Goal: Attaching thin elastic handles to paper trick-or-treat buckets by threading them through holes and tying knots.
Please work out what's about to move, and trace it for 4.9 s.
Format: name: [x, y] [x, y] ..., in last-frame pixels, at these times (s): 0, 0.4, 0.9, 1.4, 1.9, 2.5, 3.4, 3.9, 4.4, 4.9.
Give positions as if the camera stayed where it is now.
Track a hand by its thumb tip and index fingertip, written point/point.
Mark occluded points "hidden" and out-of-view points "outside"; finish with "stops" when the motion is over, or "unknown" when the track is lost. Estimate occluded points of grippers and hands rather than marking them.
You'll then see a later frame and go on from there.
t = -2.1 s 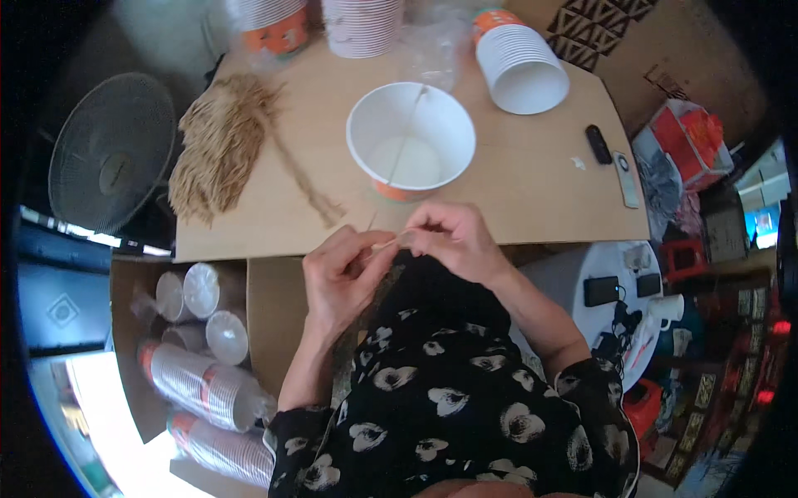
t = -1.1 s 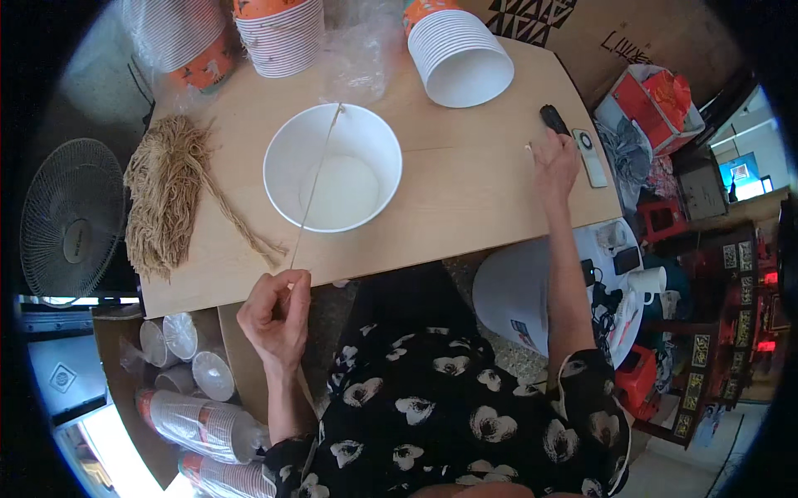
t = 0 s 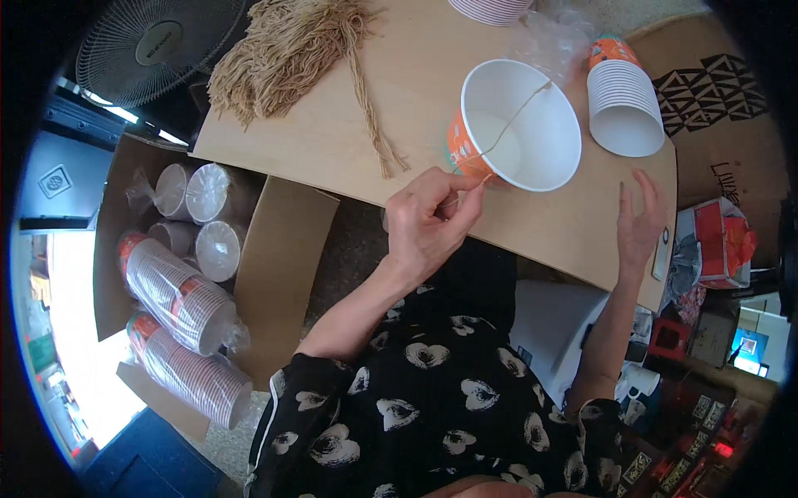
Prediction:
orange paper bucket with white interior: [514, 127] [514, 127] [514, 127] [525, 120] [548, 120] [590, 114] stops
thin tan elastic string: [509, 126] [509, 126] [510, 123] [514, 126] [509, 134] [528, 118] [520, 126] [516, 136] [515, 137] [503, 140]
left hand: [475, 190]/[469, 187] [481, 188]/[474, 186] [485, 181]/[478, 178] [484, 183]/[480, 177] [464, 126]/[476, 109] [506, 137]/[508, 130] [498, 126]/[504, 107] [505, 145]/[504, 129] [487, 141]/[489, 136] [480, 148]/[485, 141]
right hand: [630, 187]/[640, 175] [591, 179]/[596, 165] [533, 156]/[527, 146] [507, 170]/[500, 162] [519, 162]/[520, 156] [540, 139]/[535, 133] [532, 129]/[533, 119] [527, 123]/[523, 117] [534, 127]/[534, 121] [515, 126]/[511, 125]

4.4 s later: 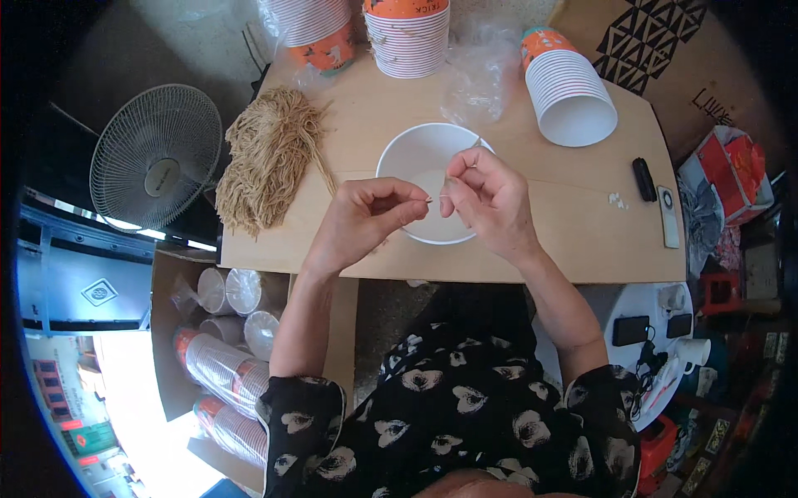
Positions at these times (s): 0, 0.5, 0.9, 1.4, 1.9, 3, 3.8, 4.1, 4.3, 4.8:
thin tan elastic string: [440, 195] [429, 203] [423, 203] [430, 201] [444, 184] [453, 186] [460, 185] stops
left hand: [419, 208]/[423, 200] [413, 218]/[417, 209] [411, 208]/[411, 196] [409, 209]/[406, 202] [408, 202]/[413, 192] [420, 211]/[424, 200] [426, 210]/[427, 201] [427, 213]/[429, 203] stops
right hand: [449, 182]/[449, 176] [433, 189]/[431, 188] [421, 194]/[417, 193] [437, 199]/[437, 195] [429, 222]/[433, 200] [446, 213]/[444, 204] [445, 218]/[446, 211] [442, 214]/[445, 208] [443, 211]/[444, 207] [456, 206]/[447, 203]

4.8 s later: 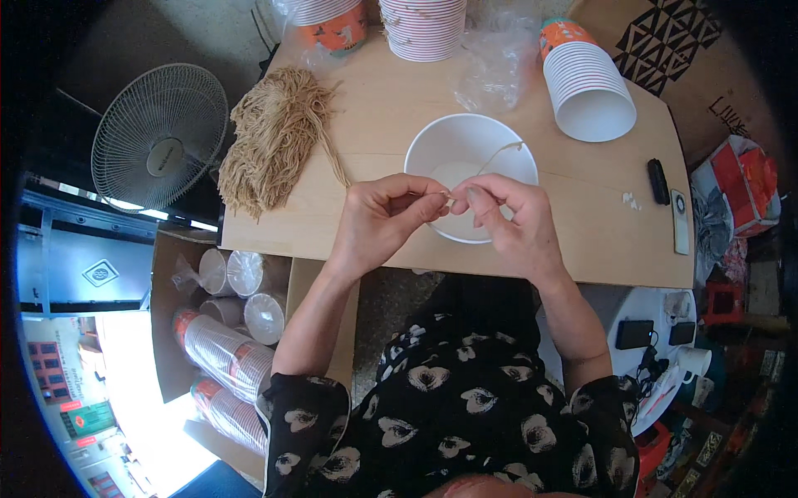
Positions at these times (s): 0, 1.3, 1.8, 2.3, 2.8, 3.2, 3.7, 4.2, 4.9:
orange paper bucket with white interior: [470, 172] [470, 172] [470, 172] [470, 172] [470, 172] [480, 173] [487, 214] [509, 176] outside
thin tan elastic string: [478, 172] [453, 191] [455, 197] [459, 193] [472, 202] [478, 200] [520, 198] [545, 242] hidden
left hand: [437, 201]/[443, 195] [439, 202]/[436, 195] [441, 216]/[440, 178] [443, 208]/[445, 166] [449, 202]/[446, 197] [432, 201]/[424, 153] [449, 173]/[461, 154] [377, 185]/[416, 142] unknown
right hand: [468, 195]/[459, 191] [460, 190]/[455, 187] [461, 192]/[464, 195] [474, 177]/[475, 180] [492, 203]/[497, 196] [532, 204]/[525, 204] [519, 176]/[520, 160] [559, 166]/[576, 160] outside

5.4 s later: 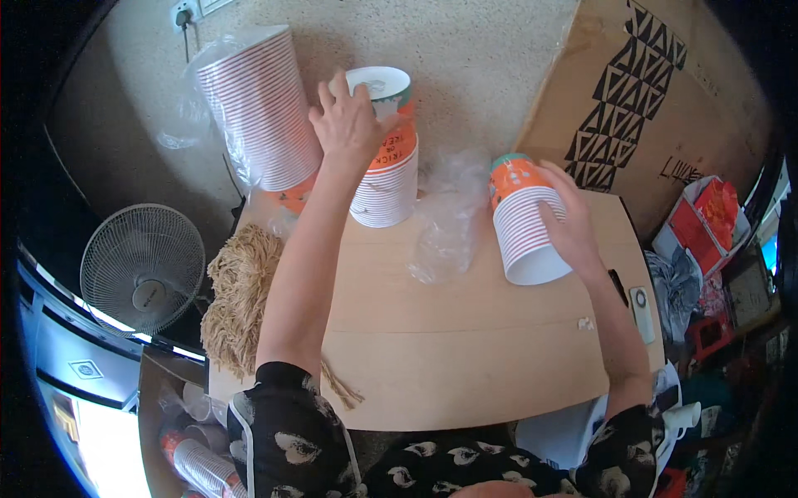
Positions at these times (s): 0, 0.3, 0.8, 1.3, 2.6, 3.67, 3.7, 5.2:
orange paper bucket with white interior: [384, 115] [379, 113] [360, 125] stops
orange paper bucket with white interior: [540, 263] [540, 263] [545, 259] [540, 260] [492, 369] [471, 379] [468, 378] [455, 380]
left hand: [395, 120]/[357, 90] [413, 125]/[386, 95] [514, 263]/[506, 258] [501, 263]/[499, 257] [425, 349]/[444, 343] [441, 392]/[448, 368] [439, 391]/[446, 366] [429, 397]/[430, 380]
right hand: [542, 208]/[539, 172] [578, 270]/[588, 259] [565, 260]/[573, 263] [564, 256]/[570, 260] [498, 415]/[538, 334] [469, 408]/[503, 341] [468, 409]/[499, 342] [451, 408]/[494, 359]

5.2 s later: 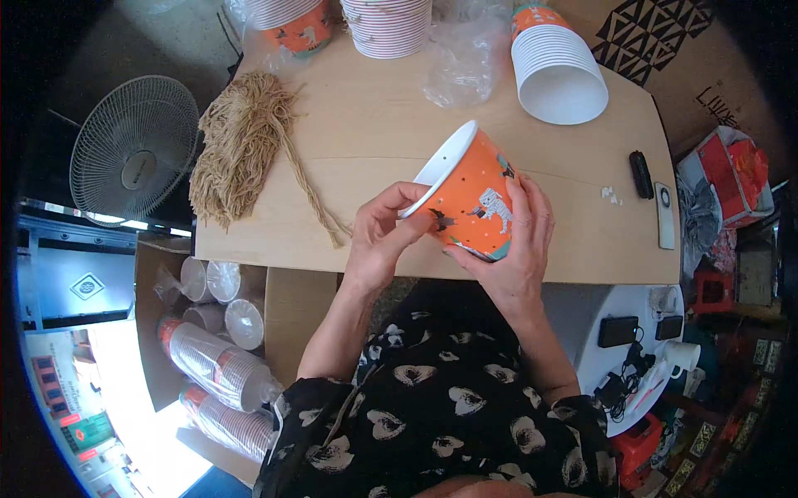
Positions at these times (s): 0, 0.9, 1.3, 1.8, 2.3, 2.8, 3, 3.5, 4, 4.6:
orange paper bucket with white interior: [465, 193] [456, 163] [459, 146] [454, 147] stops
thin tan elastic string: hidden hidden hidden [328, 225] [398, 273] [447, 281] [455, 289] [461, 306] [475, 312] [481, 225]
left hand: [431, 221]/[433, 201] [447, 210]/[462, 185] [409, 222]/[418, 198] [321, 233]/[321, 223] [389, 280]/[388, 273] [440, 274]/[442, 251] [455, 281]/[467, 265] [464, 295]/[468, 293] [485, 295]/[478, 291] [438, 189]/[457, 171]
right hand: [456, 248]/[512, 181] [443, 227]/[518, 172] [461, 229]/[516, 182] [472, 234]/[496, 198] [407, 279]/[399, 273] [453, 282]/[448, 283] [456, 296]/[453, 298] [469, 308]/[462, 311] [502, 299]/[493, 305] [482, 236]/[488, 233]

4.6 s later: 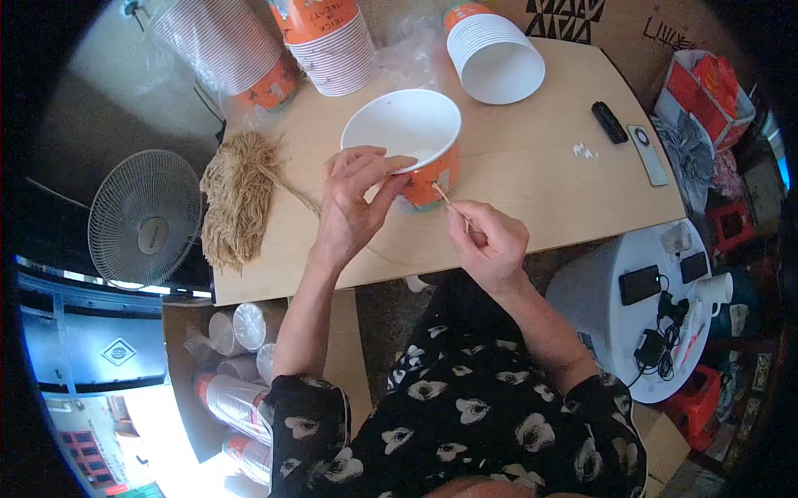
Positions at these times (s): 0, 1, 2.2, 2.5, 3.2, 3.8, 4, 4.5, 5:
orange paper bucket with white interior: [407, 144] [404, 141] [416, 147] [416, 148] [415, 147] [417, 148] stops
thin tan elastic string: [446, 202] [435, 183] [446, 193] [445, 194] [443, 197] [448, 198] [448, 203] [459, 239] [458, 257]
left hand: [402, 183]/[411, 161] [412, 171]/[418, 152] [434, 196]/[440, 173] [433, 198]/[440, 175] [435, 196]/[442, 178] [439, 199]/[444, 180] [436, 201]/[443, 181] [448, 243]/[455, 227] [448, 267]/[450, 251]
right hand: [451, 212]/[453, 207] [440, 193]/[446, 188] [450, 200]/[460, 187] [449, 199]/[458, 184] [451, 199]/[454, 188] [454, 204]/[452, 200] [454, 208]/[452, 203] [469, 244]/[462, 241] [471, 257]/[459, 257]

